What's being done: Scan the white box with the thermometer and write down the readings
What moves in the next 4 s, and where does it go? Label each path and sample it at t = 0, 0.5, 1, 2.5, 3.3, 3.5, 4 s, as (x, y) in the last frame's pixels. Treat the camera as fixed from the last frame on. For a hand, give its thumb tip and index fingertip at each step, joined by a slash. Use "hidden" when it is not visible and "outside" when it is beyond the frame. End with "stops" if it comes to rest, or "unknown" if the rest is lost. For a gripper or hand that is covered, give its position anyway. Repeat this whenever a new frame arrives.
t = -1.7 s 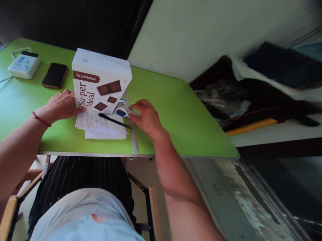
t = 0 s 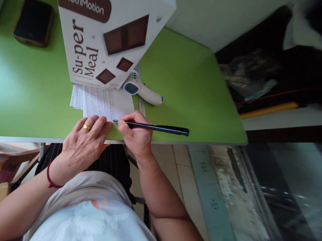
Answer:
black pen: (151, 127) (152, 126) (152, 127) (155, 127) (158, 128) (154, 127) (153, 127)
left hand: (104, 138)/(114, 128) (104, 137)/(111, 127) (104, 136)/(108, 124) (102, 135)/(110, 125) stops

